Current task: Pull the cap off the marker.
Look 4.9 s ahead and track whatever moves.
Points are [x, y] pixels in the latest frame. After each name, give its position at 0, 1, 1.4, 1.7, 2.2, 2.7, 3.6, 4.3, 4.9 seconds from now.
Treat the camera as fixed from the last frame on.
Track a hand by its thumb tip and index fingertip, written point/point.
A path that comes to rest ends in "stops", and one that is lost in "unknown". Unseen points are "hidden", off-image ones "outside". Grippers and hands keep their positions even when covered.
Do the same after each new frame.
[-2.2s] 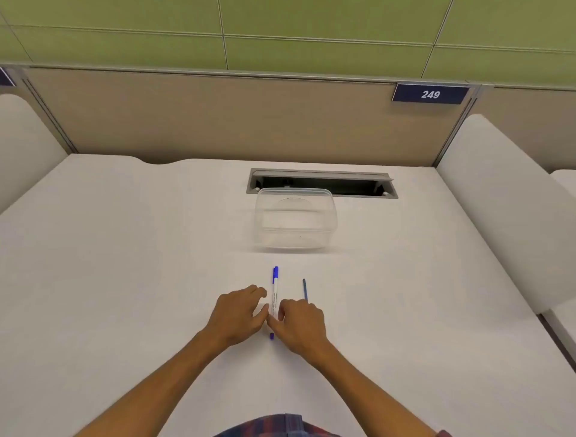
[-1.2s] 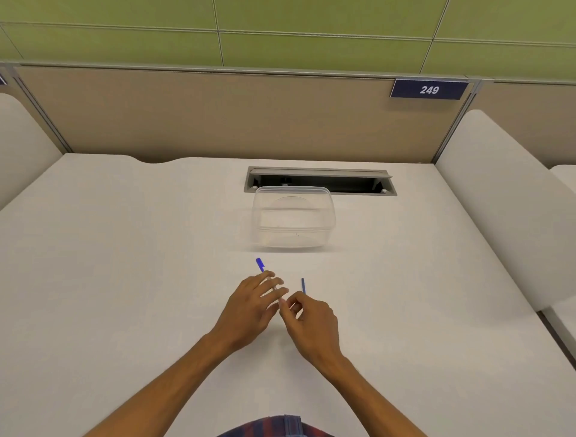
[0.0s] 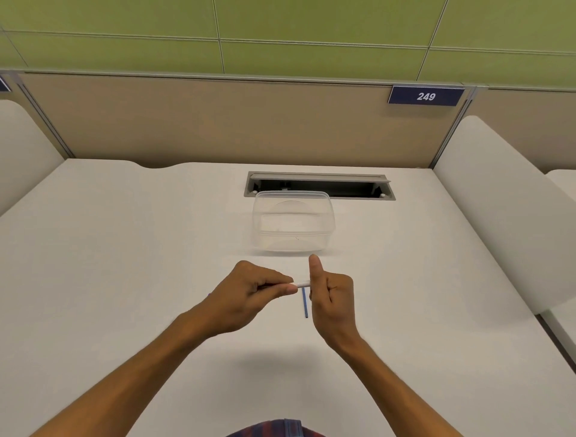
white and blue marker: [263, 287] [256, 281] [264, 286] [254, 272] [251, 273] [250, 264] [257, 278] [260, 273] [235, 251]
left hand: [295, 285]/[285, 298] [293, 282]/[292, 286] [295, 286]/[293, 301] [287, 280]/[279, 278] [293, 273]/[292, 279] [290, 275]/[280, 273] [294, 281]/[291, 298] [297, 269]/[294, 288] [282, 262]/[270, 258]
right hand: [311, 258]/[325, 300] [308, 250]/[325, 296] [317, 247]/[320, 289] [309, 251]/[319, 292] [310, 239]/[325, 287] [311, 234]/[324, 281] [320, 238]/[324, 277] [330, 233]/[331, 269] [312, 236]/[310, 270]

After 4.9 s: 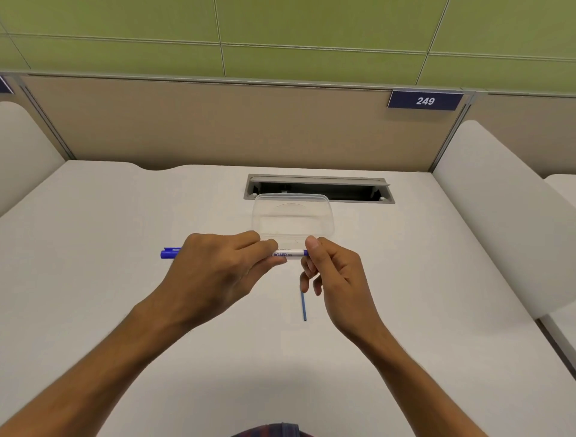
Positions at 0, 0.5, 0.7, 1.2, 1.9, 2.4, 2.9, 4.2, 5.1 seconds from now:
left hand: [281, 264]/[269, 261] [278, 254]/[273, 255] [275, 259]/[266, 254] [274, 251]/[269, 252] [275, 260]/[267, 260] stops
right hand: [310, 239]/[309, 272] [310, 241]/[301, 258] [308, 229]/[299, 268] [301, 253]/[297, 249] [302, 242]/[297, 274] [298, 252]/[296, 266] [306, 247]/[300, 269] [299, 249]/[295, 258] [300, 240]/[295, 267]

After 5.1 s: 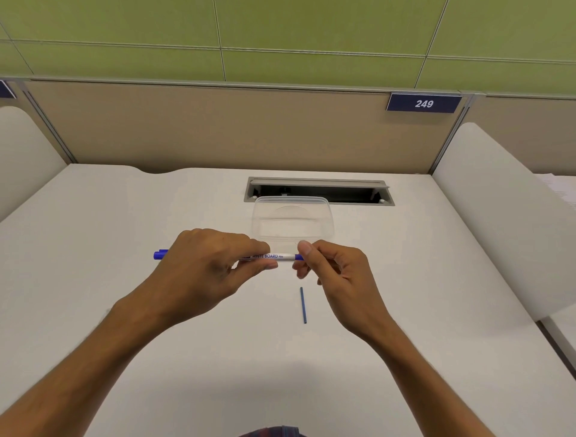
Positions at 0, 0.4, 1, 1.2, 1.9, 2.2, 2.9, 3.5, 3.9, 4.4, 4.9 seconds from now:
left hand: [272, 261]/[266, 265] [273, 260]/[268, 262] [270, 259]/[269, 262] [269, 260]/[267, 261] [262, 254]/[268, 257] [263, 255]/[266, 256] [264, 255]/[266, 259] [261, 254]/[265, 255] [262, 257]/[265, 255] stops
right hand: [299, 242]/[294, 269] [299, 252]/[293, 263] [298, 259]/[294, 256] [297, 246]/[292, 265] [293, 256]/[291, 248] [298, 243]/[292, 259] [302, 240]/[299, 252] [295, 252]/[293, 247] [299, 248]/[290, 255] [294, 246]/[288, 265] [302, 262]/[299, 255]

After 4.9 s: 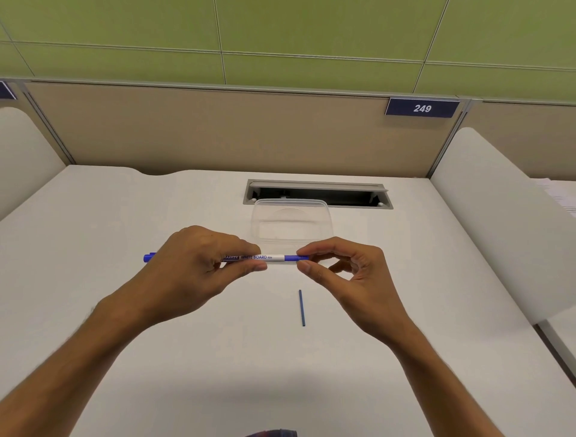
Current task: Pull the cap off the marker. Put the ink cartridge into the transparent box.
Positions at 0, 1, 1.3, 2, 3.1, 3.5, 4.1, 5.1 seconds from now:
white and blue marker: [216, 258] [213, 272] [191, 284] [170, 304] [224, 300] [237, 301] [256, 278] [255, 261]
small blue end cap: [296, 258] [290, 279] [291, 285] [276, 305] stops
left hand: [260, 262]/[261, 265] [255, 277]/[250, 280] [234, 284]/[232, 287] [209, 306]/[207, 313] [236, 303]/[237, 311] [246, 298]/[247, 305] [204, 267]/[211, 266] [208, 321]/[202, 306]
right hand: [302, 264]/[299, 258] [304, 286]/[303, 283] [300, 297]/[299, 300] [278, 312]/[280, 316] [271, 301]/[267, 299] [267, 306]/[264, 294] [266, 296]/[265, 293] [251, 278]/[253, 274]

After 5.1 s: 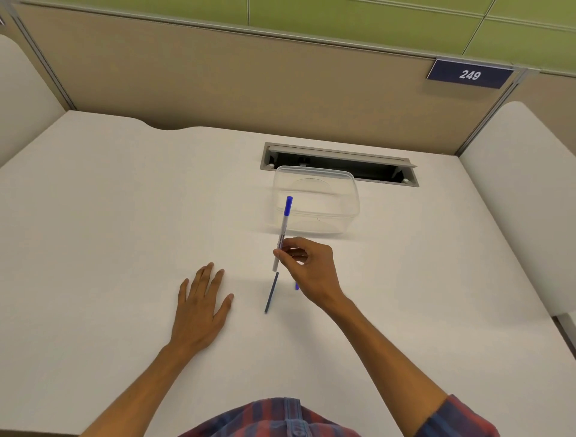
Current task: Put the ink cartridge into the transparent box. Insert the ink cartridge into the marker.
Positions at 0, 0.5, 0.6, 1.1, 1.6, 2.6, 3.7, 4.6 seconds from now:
white and blue marker: [283, 234] [279, 238] [278, 249] [263, 279] [227, 270] [227, 267] [244, 262] [257, 265]
thin blue ink cartridge: [272, 293] [272, 293] [272, 293] [272, 293] [272, 295] [313, 187] [303, 215] [303, 215]
thin blue ink cartridge: [325, 281] [325, 281] [325, 281] [325, 281] [325, 281] [325, 281] [323, 276] [324, 262]
left hand: [229, 291]/[220, 274] [230, 285]/[222, 269] [235, 279]/[227, 260] [252, 281]/[254, 271] [222, 271]/[221, 267] [226, 268]/[222, 264] [239, 266]/[238, 260] [249, 271]/[254, 262]
right hand: [279, 252]/[280, 248] [290, 251]/[288, 251] [291, 260]/[289, 259] [275, 275]/[274, 269] [273, 286]/[282, 295] [317, 190]/[318, 190] [324, 282]/[325, 285] [325, 260]/[321, 262]

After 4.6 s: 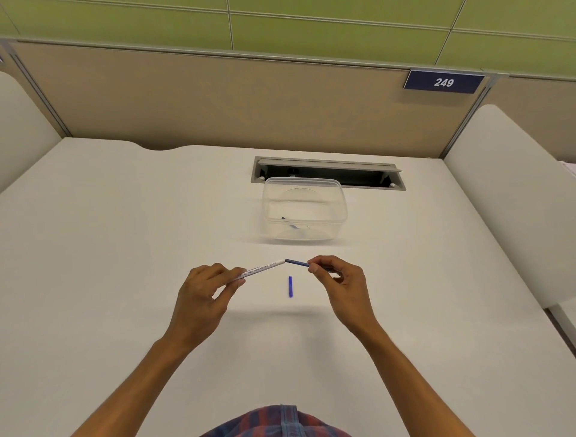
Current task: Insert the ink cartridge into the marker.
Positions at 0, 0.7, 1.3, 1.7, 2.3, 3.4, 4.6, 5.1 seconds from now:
white and blue marker: [247, 273] [249, 276] [260, 278] [256, 277] [253, 275] [248, 278] [267, 279] [270, 281]
small blue end cap: [291, 287] [291, 287] [291, 287] [291, 287] [291, 287] [291, 267] [314, 264] [315, 269]
left hand: [239, 279]/[244, 270] [243, 283]/[250, 275] [254, 284]/[259, 279] [250, 282]/[257, 279] [246, 284]/[253, 280] [243, 284]/[249, 280] [260, 285]/[269, 276] [266, 285]/[272, 280]
right hand: [313, 265]/[309, 266] [315, 264]/[308, 264] [302, 255]/[307, 253] [296, 257]/[294, 254] [299, 259]/[294, 258] [298, 273]/[296, 273] [325, 264]/[321, 262] [323, 271]/[317, 267]

